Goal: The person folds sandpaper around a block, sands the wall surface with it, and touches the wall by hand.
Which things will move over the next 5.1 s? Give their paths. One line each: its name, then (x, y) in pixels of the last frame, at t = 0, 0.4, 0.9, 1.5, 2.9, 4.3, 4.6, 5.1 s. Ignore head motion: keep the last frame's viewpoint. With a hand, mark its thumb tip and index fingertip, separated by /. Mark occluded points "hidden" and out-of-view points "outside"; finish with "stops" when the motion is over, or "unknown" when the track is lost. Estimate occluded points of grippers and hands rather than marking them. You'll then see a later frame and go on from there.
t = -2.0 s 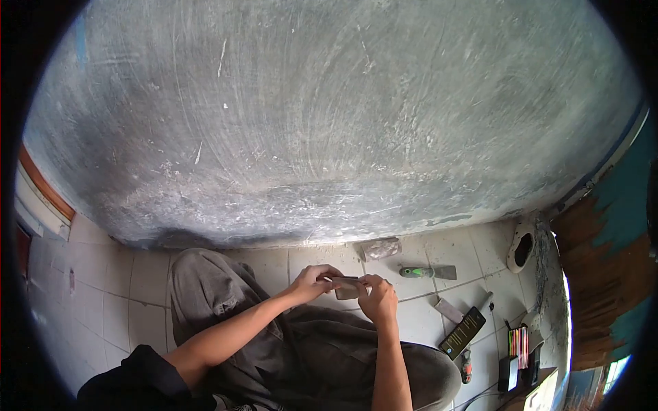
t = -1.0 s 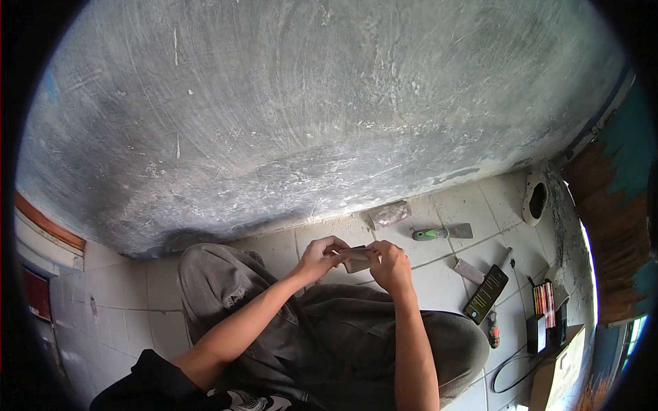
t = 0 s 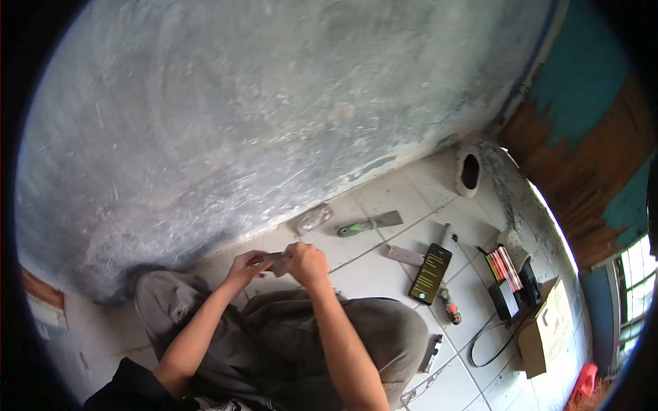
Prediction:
folded brown sandpaper: (278, 263) (272, 266) (272, 257) (272, 253) (266, 244) (255, 199) (252, 198) (249, 194)
left hand: (270, 261)/(269, 256) (263, 265)/(266, 260) (264, 267)/(259, 251) (266, 267)/(266, 257) (260, 244)/(259, 233) (254, 195)/(268, 200) (251, 195)/(262, 200) (245, 197)/(261, 195)
right hand: (285, 256)/(288, 254) (281, 259)/(287, 255) (277, 256)/(285, 257) (280, 240)/(285, 235) (290, 245)/(279, 233) (272, 196)/(275, 200) (272, 195)/(275, 195) (271, 194)/(273, 194)

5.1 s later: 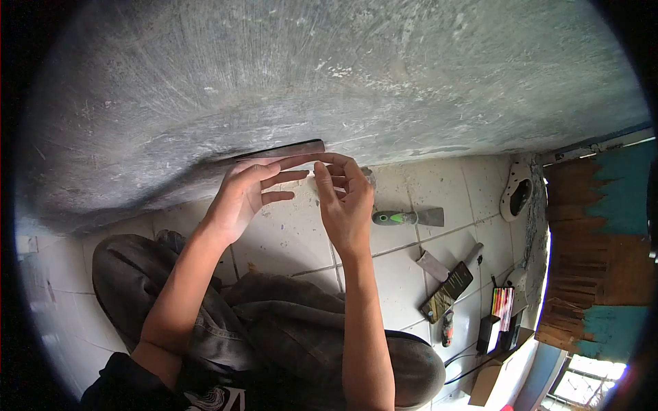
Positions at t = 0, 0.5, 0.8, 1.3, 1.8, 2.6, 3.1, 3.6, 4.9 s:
left hand: (274, 163)/(300, 158) (281, 171)/(302, 153) (281, 172)/(303, 155) (282, 173)/(303, 153) (282, 175)/(303, 152) (286, 178)/(305, 146) (285, 176)/(303, 149) (286, 177)/(303, 147) (269, 150)/(297, 150)
right hand: (320, 164)/(321, 161) (315, 169)/(318, 160) (317, 169)/(321, 160) (322, 163)/(327, 157) (325, 163)/(333, 150) (324, 168)/(329, 144) (313, 173)/(321, 141) (313, 173)/(321, 141) unknown

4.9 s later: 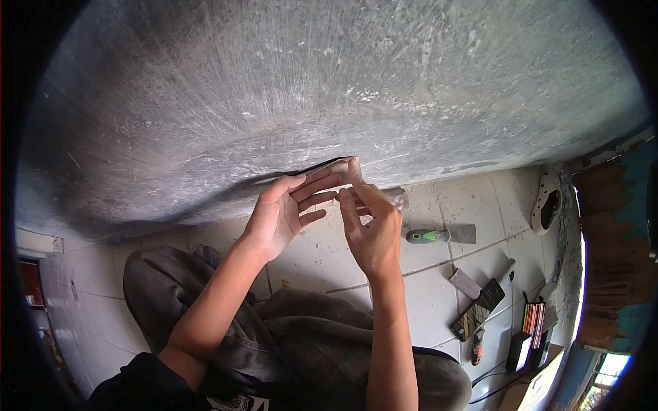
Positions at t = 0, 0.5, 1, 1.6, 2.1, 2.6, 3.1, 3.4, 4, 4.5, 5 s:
folded brown sandpaper: (325, 171) (327, 171) (331, 172) (321, 172) (334, 171) (335, 170) (337, 169) stops
left hand: (304, 171)/(331, 170) (306, 172)/(331, 170) (310, 170)/(328, 173) (310, 196)/(329, 172) (312, 181)/(328, 169) (307, 175)/(322, 176) (303, 175)/(322, 171) (308, 181)/(324, 179) (311, 187)/(333, 186) stops

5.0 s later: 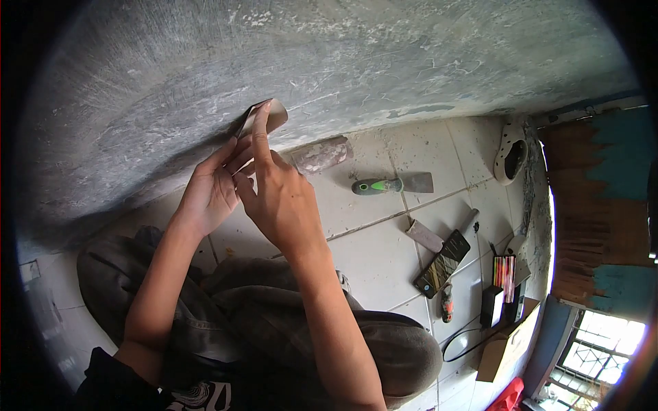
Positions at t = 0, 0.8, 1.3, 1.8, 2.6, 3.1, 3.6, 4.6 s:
folded brown sandpaper: (260, 119) (260, 120) (244, 126) (239, 128) (217, 345) outside hidden outside
left hand: (230, 141)/(251, 140) (227, 141)/(246, 137) (216, 132)/(245, 131) (212, 131)/(238, 131) (195, 368)/(219, 349) outside/(142, 405) unknown
right hand: (246, 177)/(276, 107) (247, 178)/(272, 108) (239, 176)/(263, 108) (241, 179)/(265, 114) (274, 367)/(262, 354) outside unknown

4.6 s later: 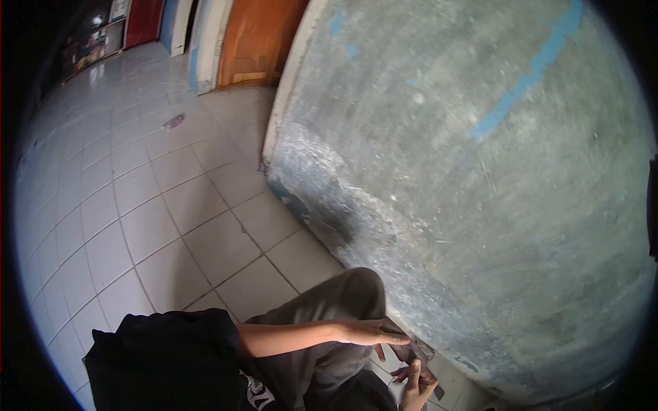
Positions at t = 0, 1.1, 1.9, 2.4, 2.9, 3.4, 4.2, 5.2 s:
folded brown sandpaper: (409, 346) (439, 327) (437, 324) (435, 325) (432, 323) stops
left hand: (408, 341)/(409, 349) (443, 324)/(440, 329) (440, 330)/(440, 333) (438, 334)/(434, 336) (438, 330)/(435, 335) (436, 328)/(435, 334) (435, 325)/(435, 332) (436, 326)/(429, 329)
right hand: (415, 361)/(401, 369) (408, 363)/(411, 365) (404, 366)/(406, 367) (401, 366)/(403, 366) (399, 367)/(402, 367) (399, 367)/(403, 367) (397, 366)/(401, 367) (456, 355)/(466, 352)

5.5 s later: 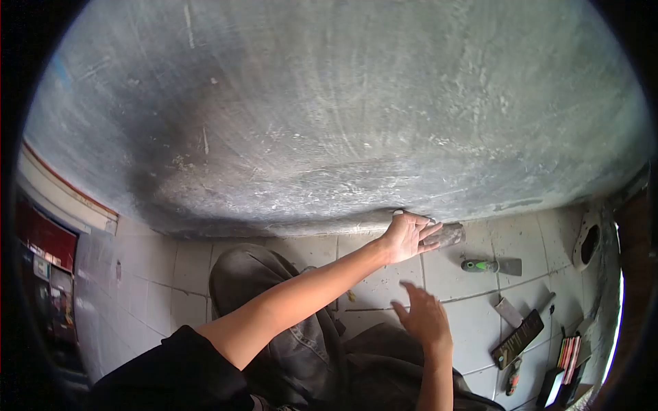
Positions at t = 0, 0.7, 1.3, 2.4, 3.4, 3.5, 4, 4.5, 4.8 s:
left hand: (429, 221)/(420, 221) (442, 233)/(441, 215) (441, 233)/(441, 226) (440, 226)/(442, 225) (435, 222)/(438, 222) (435, 222)/(439, 221) (430, 217)/(437, 220) (425, 213)/(432, 216) (424, 215)/(432, 219)
right hand: (394, 304)/(407, 287) (412, 313)/(412, 308) (401, 317)/(411, 305) (396, 326)/(410, 302) unknown

